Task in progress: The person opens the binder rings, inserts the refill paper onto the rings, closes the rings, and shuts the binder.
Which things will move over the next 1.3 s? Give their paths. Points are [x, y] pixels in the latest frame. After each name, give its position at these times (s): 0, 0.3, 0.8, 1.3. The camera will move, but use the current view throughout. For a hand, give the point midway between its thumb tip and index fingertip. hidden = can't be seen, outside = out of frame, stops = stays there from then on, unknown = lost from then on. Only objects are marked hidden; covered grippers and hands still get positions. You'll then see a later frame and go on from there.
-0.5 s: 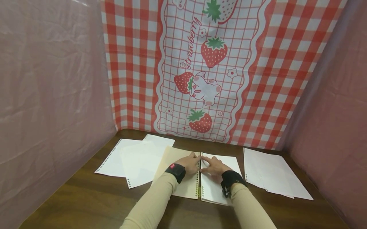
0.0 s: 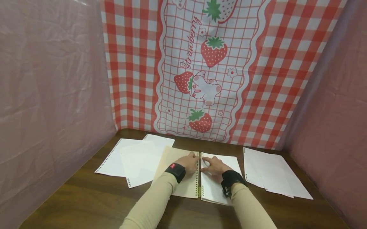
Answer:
right hand: [205, 164] [205, 164] [206, 164] [212, 170]

